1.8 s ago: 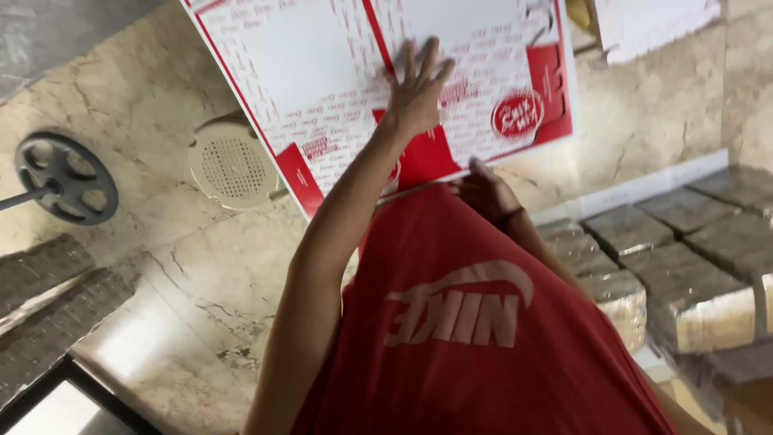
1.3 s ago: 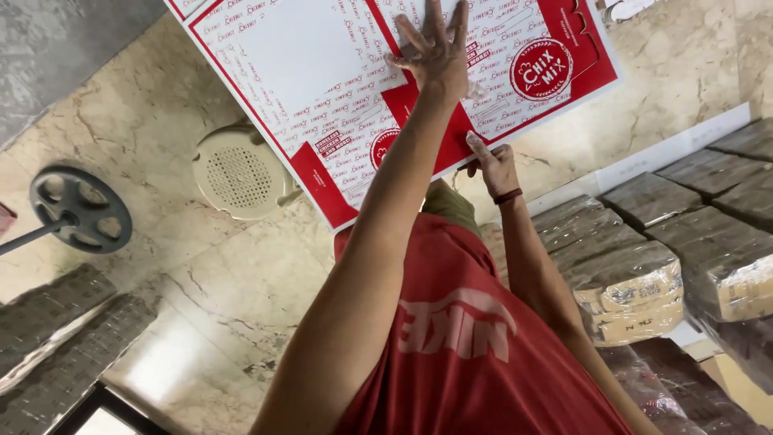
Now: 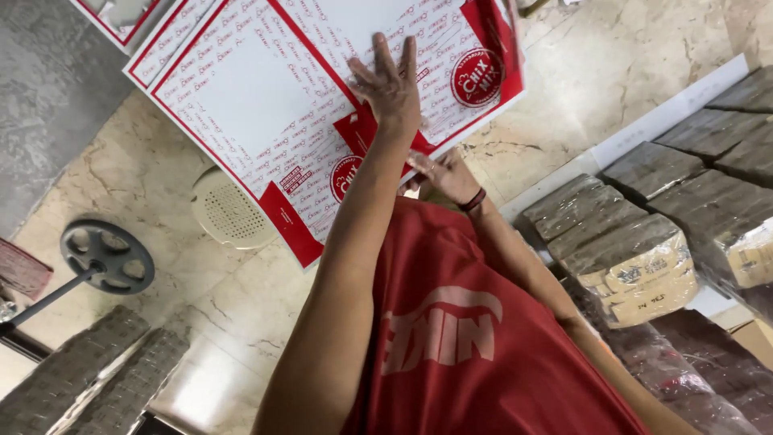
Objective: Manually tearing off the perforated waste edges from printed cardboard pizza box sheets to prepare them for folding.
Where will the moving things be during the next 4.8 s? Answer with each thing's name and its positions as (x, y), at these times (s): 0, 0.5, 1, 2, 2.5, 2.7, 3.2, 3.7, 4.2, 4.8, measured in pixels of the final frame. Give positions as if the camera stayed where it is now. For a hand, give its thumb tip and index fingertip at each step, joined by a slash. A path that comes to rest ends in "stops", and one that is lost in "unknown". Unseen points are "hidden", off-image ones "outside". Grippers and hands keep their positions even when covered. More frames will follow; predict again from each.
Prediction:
red and white printed die-cut cardboard sheet: (336, 80) (327, 78) (344, 90) (342, 95) (340, 91) (344, 90) (377, 108) (353, 114) (333, 107) (333, 85)
left hand: (394, 100)/(408, 35) (376, 81)/(394, 13) (378, 128)/(330, 69) (389, 158)/(336, 99) (338, 153)/(337, 90) (380, 151)/(334, 91) (311, 223)/(312, 227) (329, 236)/(341, 227) (320, 244)/(326, 264) (330, 230)/(339, 241)
right hand: (406, 155)/(407, 186) (407, 167)/(398, 160) (398, 188)/(397, 192) (393, 167)/(388, 165) (385, 167)/(382, 168) (392, 173)/(392, 164) (388, 187)/(394, 196) (336, 211)/(351, 214) (326, 215)/(345, 206) (333, 201)/(350, 202)

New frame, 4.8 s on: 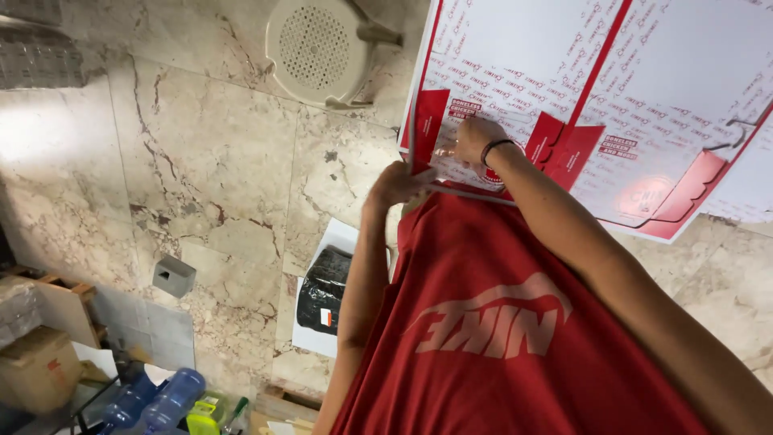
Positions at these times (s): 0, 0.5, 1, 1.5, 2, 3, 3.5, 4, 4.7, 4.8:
red and white printed die-cut cardboard sheet: (586, 91) (589, 80) (592, 64) (590, 64) (585, 58) (581, 76) (576, 83) (587, 86) (592, 72) (595, 67)
left hand: (438, 176)/(424, 187) (443, 137)/(444, 133) (426, 84)/(437, 100) (427, 87)/(437, 101) (439, 58)/(446, 52) (415, 140)/(419, 133) (398, 138)/(377, 106) (531, 94)/(549, 19) (517, 92)/(550, 18) (518, 92)/(552, 16)
right hand: (452, 154)/(465, 171) (444, 116)/(456, 119) (447, 69)/(457, 88) (436, 76)/(454, 98) (437, 93)/(446, 97) (541, 128)/(554, 144) (534, 155)/(545, 185) (571, 132)/(549, 155) (574, 118)/(564, 137) (587, 118)/(583, 140)

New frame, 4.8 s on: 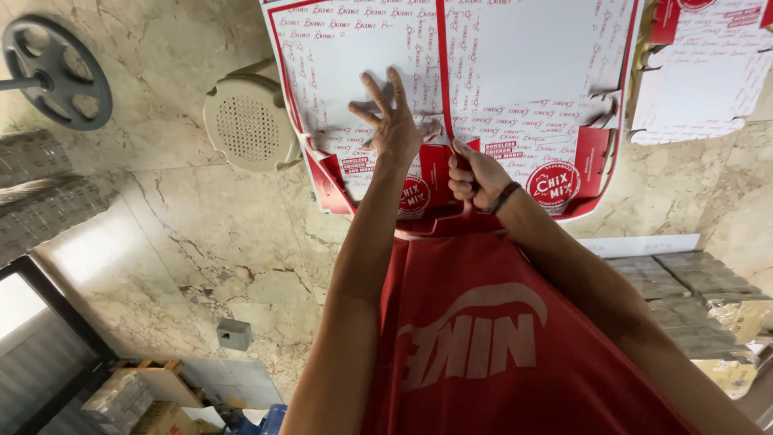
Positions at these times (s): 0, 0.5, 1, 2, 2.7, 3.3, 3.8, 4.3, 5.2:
left hand: (398, 133)/(389, 69) (430, 124)/(389, 67) (450, 147)/(440, 155) (458, 139)/(461, 157) (453, 153)/(453, 158) (466, 136)/(474, 132) (465, 126)/(476, 137) (456, 115)/(489, 129) (458, 133)/(457, 121)
right hand: (457, 141)/(454, 166) (456, 141)/(447, 174) (462, 149)/(473, 167) (463, 126)/(485, 142) (471, 111)/(482, 137) (465, 111)/(479, 128) (470, 105)/(487, 130) (465, 109)/(490, 132) (478, 107)/(490, 131)

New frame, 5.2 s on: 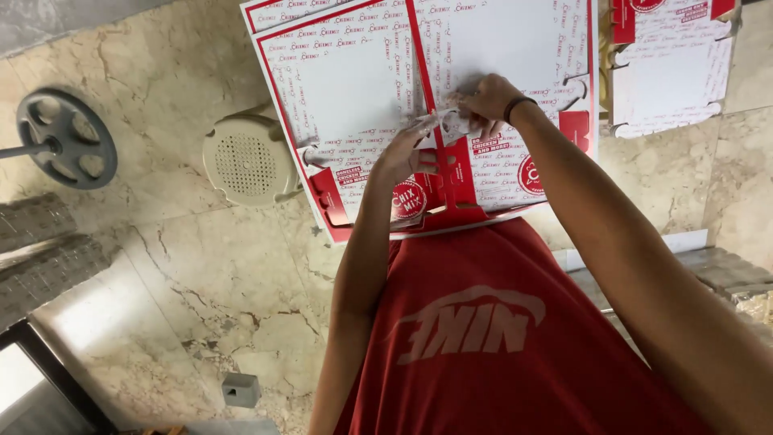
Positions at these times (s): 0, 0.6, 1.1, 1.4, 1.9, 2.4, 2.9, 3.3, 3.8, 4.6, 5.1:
red and white printed die-cut cardboard sheet: (429, 106) (428, 103) (429, 141) (416, 167) (394, 155) (439, 148) (424, 116) (423, 94) stops
left hand: (439, 122)/(438, 118) (412, 29)/outside (382, 73)/(375, 40) (348, 125)/(355, 94) (309, 201)/(297, 180) (420, 257)/(424, 251) (324, 240)/(308, 223) (329, 211)/(308, 199) (550, 148)/(543, 85) (542, 158)/(556, 99) (519, 153)/(560, 98)
right hand: (456, 102)/(471, 123) (490, 213)/(476, 218) (469, 219)/(465, 214) (491, 219)/(499, 214) (524, 120)/(543, 89) (515, 107)/(553, 71) (575, 192)/(585, 183) (579, 159)/(576, 151) (580, 170)/(586, 180) (574, 163)/(576, 156) (571, 163)/(575, 162)

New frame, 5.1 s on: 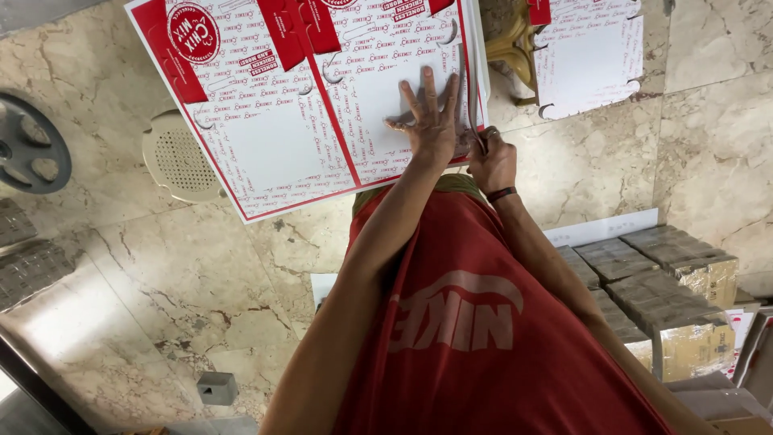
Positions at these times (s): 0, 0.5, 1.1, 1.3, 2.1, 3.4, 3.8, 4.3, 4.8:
red and white printed die-cut cardboard sheet: (316, 75) (319, 65) (326, 90) (326, 90) (327, 97) (318, 82) (335, 84) (313, 84) (321, 69)
left hand: (426, 133)/(455, 75) (446, 136)/(455, 89) (362, 146)/(412, 123) (359, 156)/(413, 132) (365, 146)/(404, 116) (349, 138)/(408, 117) (362, 123)/(413, 115) (364, 130)/(413, 113) (392, 175)/(404, 140)
right hand: (474, 141)/(478, 140) (474, 144)/(485, 146) (400, 163)/(396, 188) (387, 168)/(389, 197) (362, 176)/(353, 193) (358, 171)/(350, 169) (351, 166)/(346, 166) (341, 171)/(342, 162) (446, 153)/(446, 154)

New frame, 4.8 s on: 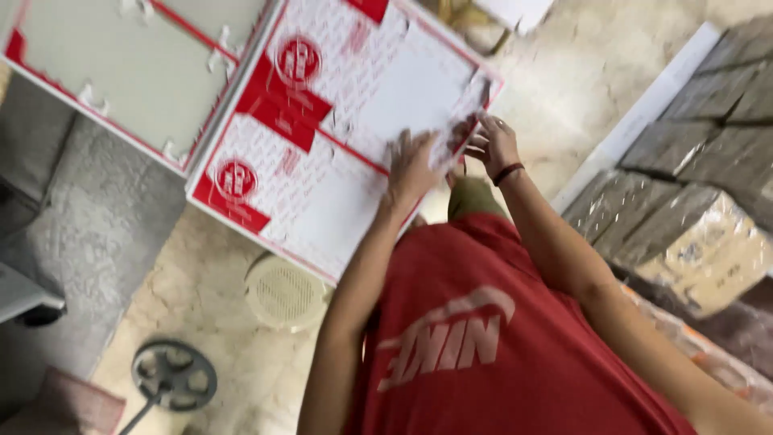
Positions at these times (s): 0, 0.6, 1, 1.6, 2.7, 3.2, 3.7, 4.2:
flat Chix Mix box blank: (396, 87) (392, 75) (389, 75) (423, 69) (482, 81) outside outside outside
left hand: (451, 162)/(439, 128) (493, 125)/(488, 117) (497, 126)/(487, 126) (472, 145)/(468, 138) (470, 146)/(471, 124) (563, 37)/(534, 17) outside outside
right hand: (479, 115)/(479, 118) (499, 99)/(496, 91) (473, 84)/(473, 92) (519, 27)/(519, 31) (587, 2)/(582, 6) outside outside outside

